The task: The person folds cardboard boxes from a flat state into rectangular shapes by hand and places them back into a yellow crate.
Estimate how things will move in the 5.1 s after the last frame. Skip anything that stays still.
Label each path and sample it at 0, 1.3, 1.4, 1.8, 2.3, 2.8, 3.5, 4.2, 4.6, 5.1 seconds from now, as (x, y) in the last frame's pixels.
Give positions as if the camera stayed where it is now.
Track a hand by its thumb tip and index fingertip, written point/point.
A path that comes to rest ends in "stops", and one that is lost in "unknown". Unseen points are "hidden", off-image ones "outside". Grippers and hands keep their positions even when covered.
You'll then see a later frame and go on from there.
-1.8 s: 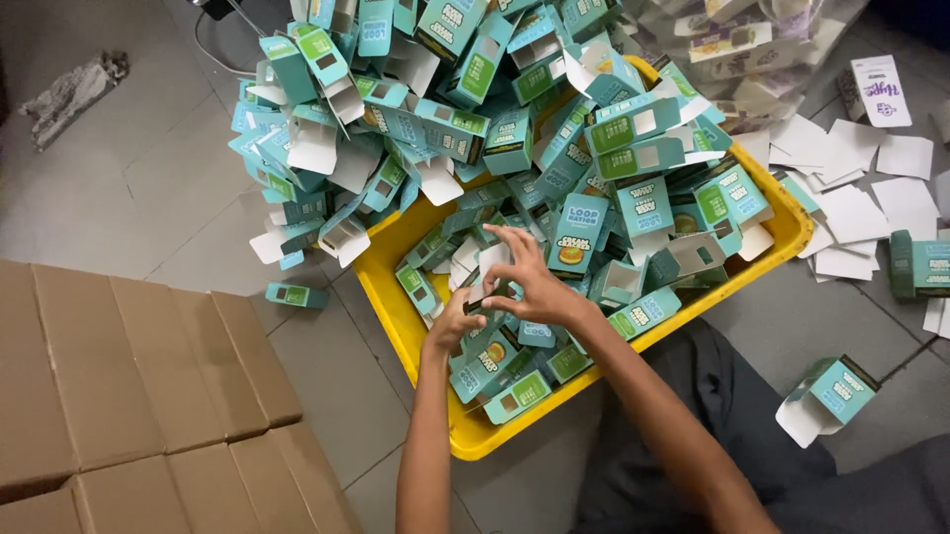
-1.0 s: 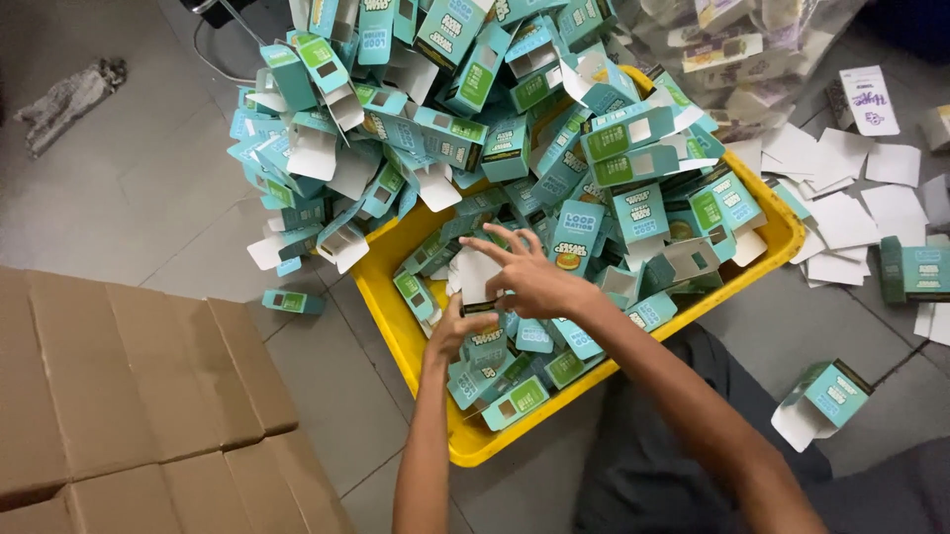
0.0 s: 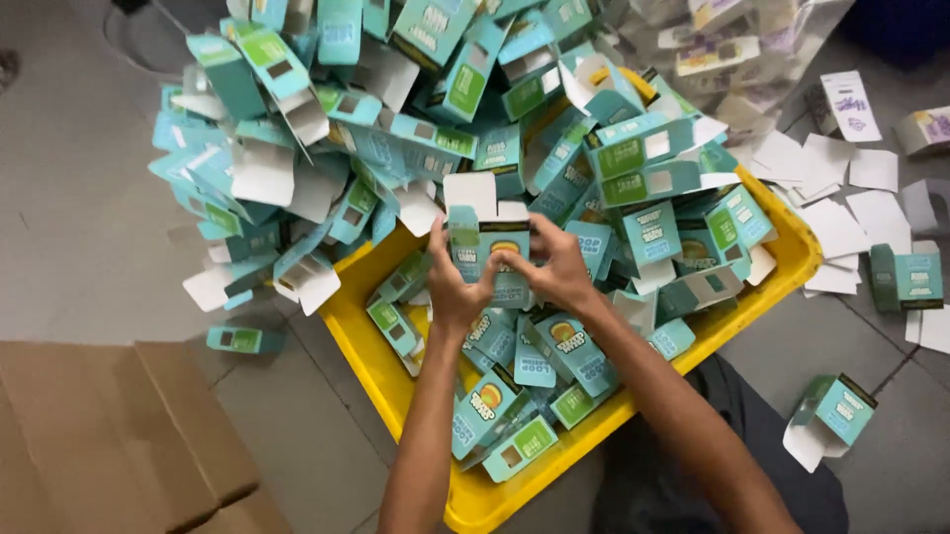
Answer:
teal cream cracker box: (491, 257) (510, 300) (510, 300) (511, 291) (506, 287) (506, 282) (508, 286) (499, 294) (491, 290) (491, 292)
left hand: (503, 252)/(442, 215) (481, 262)/(491, 262) (481, 260)/(490, 259) (485, 250)/(461, 226) (481, 251)/(469, 226) (509, 263)/(484, 226) (519, 282)/(484, 222) (506, 271)/(482, 239) (488, 256)/(472, 235) (482, 248)/(476, 237)
right hand: (497, 257)/(504, 219) (506, 242)/(517, 255) (507, 241)/(511, 235) (503, 244)/(500, 241) (502, 245)/(491, 236) (507, 241)/(495, 231) (508, 245)/(497, 235) (503, 258)/(490, 231) (499, 258)/(495, 225) (496, 252)/(495, 234)

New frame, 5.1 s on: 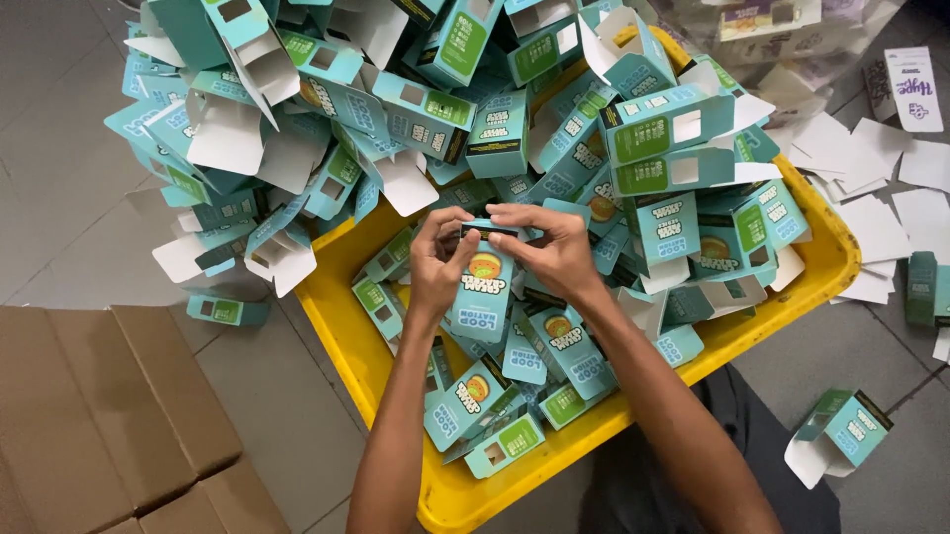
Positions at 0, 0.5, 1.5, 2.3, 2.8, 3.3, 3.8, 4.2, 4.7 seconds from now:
teal cream cracker box: (484, 282) (493, 277) (843, 229) stops
teal cream cracker box: hidden hidden (487, 309) (485, 300) (472, 291) (470, 243) (473, 241) (481, 237) (489, 243)
left hand: (477, 231)/(472, 219) (470, 226)/(475, 217) (475, 302)/(456, 292) (468, 297)/(449, 279) (441, 267)/(429, 248) (464, 244)/(466, 223) (461, 238)/(468, 249) (480, 254)/(487, 253) (465, 270)/(481, 258)
right hand: (492, 237)/(492, 217) (502, 234)/(501, 216) (826, 305)/(846, 300) (547, 367)/(552, 370) (488, 303)/(493, 259) (444, 278)/(487, 194) (460, 251)/(461, 207) (478, 247)/(480, 207) (490, 242)/(491, 226)

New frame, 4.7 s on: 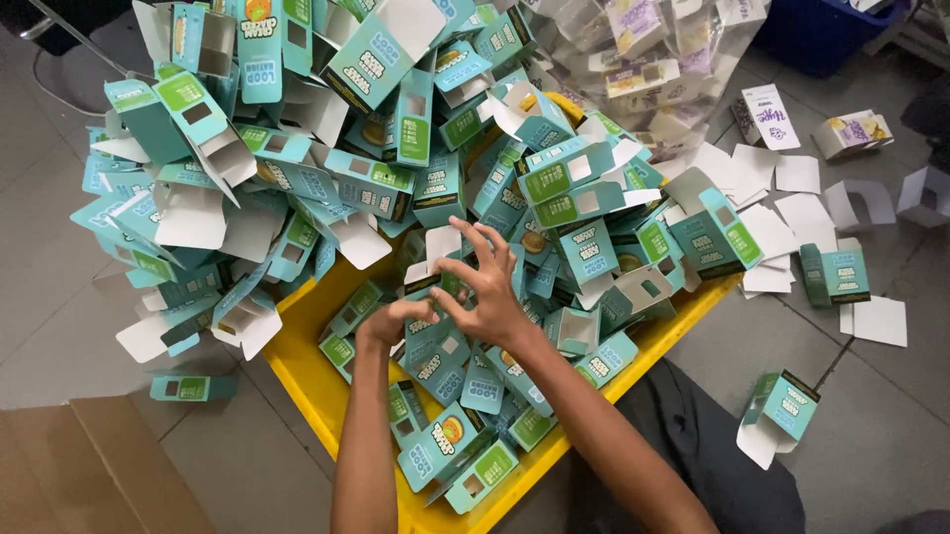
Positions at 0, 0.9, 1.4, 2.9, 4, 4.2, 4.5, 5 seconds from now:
teal cream cracker box: (436, 289) (440, 292) (442, 298) (434, 310) (435, 285) (439, 286) (442, 292) (454, 294)
left hand: (420, 320)/(435, 306) (427, 318)/(441, 294) (444, 323)/(445, 297) (428, 333)/(439, 309) (441, 319)/(430, 237) (464, 337)/(434, 240) (456, 328)/(449, 247) (461, 331)/(459, 247)
right hand: (431, 284)/(430, 269) (437, 286)/(448, 290) (429, 292)/(444, 283) (418, 305)/(436, 310) (410, 319)/(442, 291) (427, 331)/(459, 305) (441, 354)/(488, 313) (445, 347)/(479, 308)

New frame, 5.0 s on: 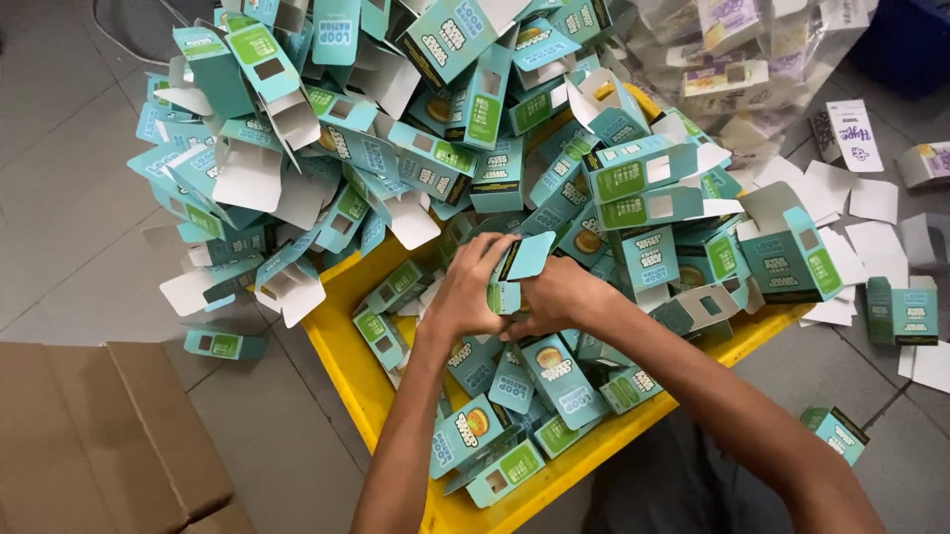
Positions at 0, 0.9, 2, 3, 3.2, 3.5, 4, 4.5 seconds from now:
teal cream cracker box: (508, 282) (481, 266) (493, 261) (507, 291) (501, 289) (495, 286) stops
left hand: (512, 321)/(521, 236) (500, 263)/(472, 231) (512, 260)/(454, 194) (501, 256)/(494, 252) (496, 247)/(479, 225) (493, 249)/(461, 215) (499, 256)/(476, 216) (504, 264)/(486, 221)
right hand: (493, 335)/(530, 299) (495, 281)/(505, 240) (515, 231)/(516, 184) (513, 234)/(510, 239) (509, 238)/(519, 191) (506, 249)/(504, 239) (504, 253)/(500, 235) (510, 244)/(504, 231)

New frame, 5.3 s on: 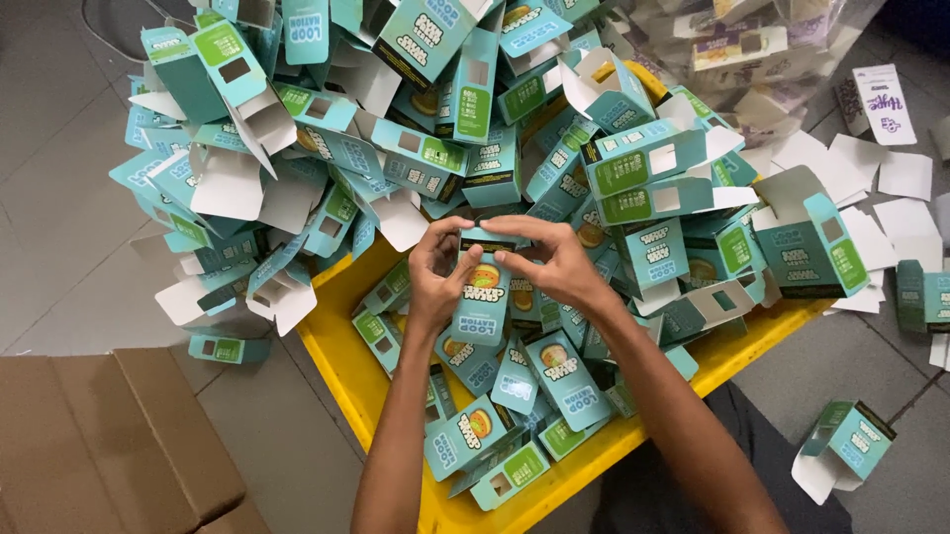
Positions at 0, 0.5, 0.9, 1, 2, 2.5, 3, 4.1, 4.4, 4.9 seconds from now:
teal cream cracker box: (484, 289) (483, 291) (487, 292) (487, 293) (500, 242) (653, 96) (673, 90) stops
teal cream cracker box: hidden hidden hidden hidden hidden (490, 265) (490, 265) (490, 265) (490, 265) (465, 302)
left hand: (483, 245)/(475, 222) (476, 241)/(471, 227) (476, 240)/(469, 229) (476, 241)/(468, 231) (448, 233)/(482, 214) (482, 298)/(460, 292) (463, 289)/(453, 275) (465, 294)/(447, 270) (457, 292)/(451, 276) (447, 273)/(444, 261)
right hand: (497, 256)/(483, 225) (496, 252)/(482, 225) (496, 249)/(483, 225) (496, 249)/(482, 226) (530, 213)/(534, 191) (645, 81)/(743, 43) (502, 404)/(508, 401) (502, 389)/(509, 386) (503, 382)/(505, 378) (504, 369)/(505, 360)

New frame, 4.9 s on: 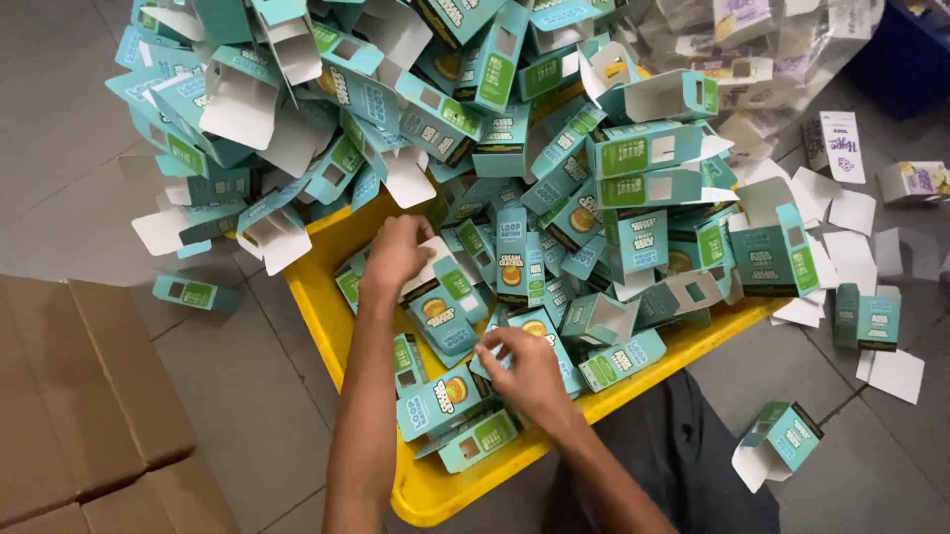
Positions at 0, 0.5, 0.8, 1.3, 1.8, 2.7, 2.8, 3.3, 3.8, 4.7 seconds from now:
teal cream cracker box: (445, 285) (448, 265) (474, 253) (470, 244) (467, 256) (462, 262) (464, 264) (467, 262) (463, 263) (462, 268)
left hand: (431, 254)/(429, 242) (415, 204)/(442, 193) (459, 238)/(478, 250) (486, 268)/(490, 234) (487, 279)/(493, 256) (459, 254)/(463, 262) (459, 256)/(463, 264) (480, 273)/(468, 278) (462, 256)/(466, 259) (466, 280)/(478, 267)
right hand: (482, 349)/(483, 340) (468, 256)/(477, 218) (494, 232)/(519, 184) (475, 249)/(469, 215) (472, 249)/(473, 227) (466, 256)/(465, 220) (465, 258)/(465, 223) (478, 252)/(469, 234) (472, 259)/(467, 231) (479, 251)/(473, 239)

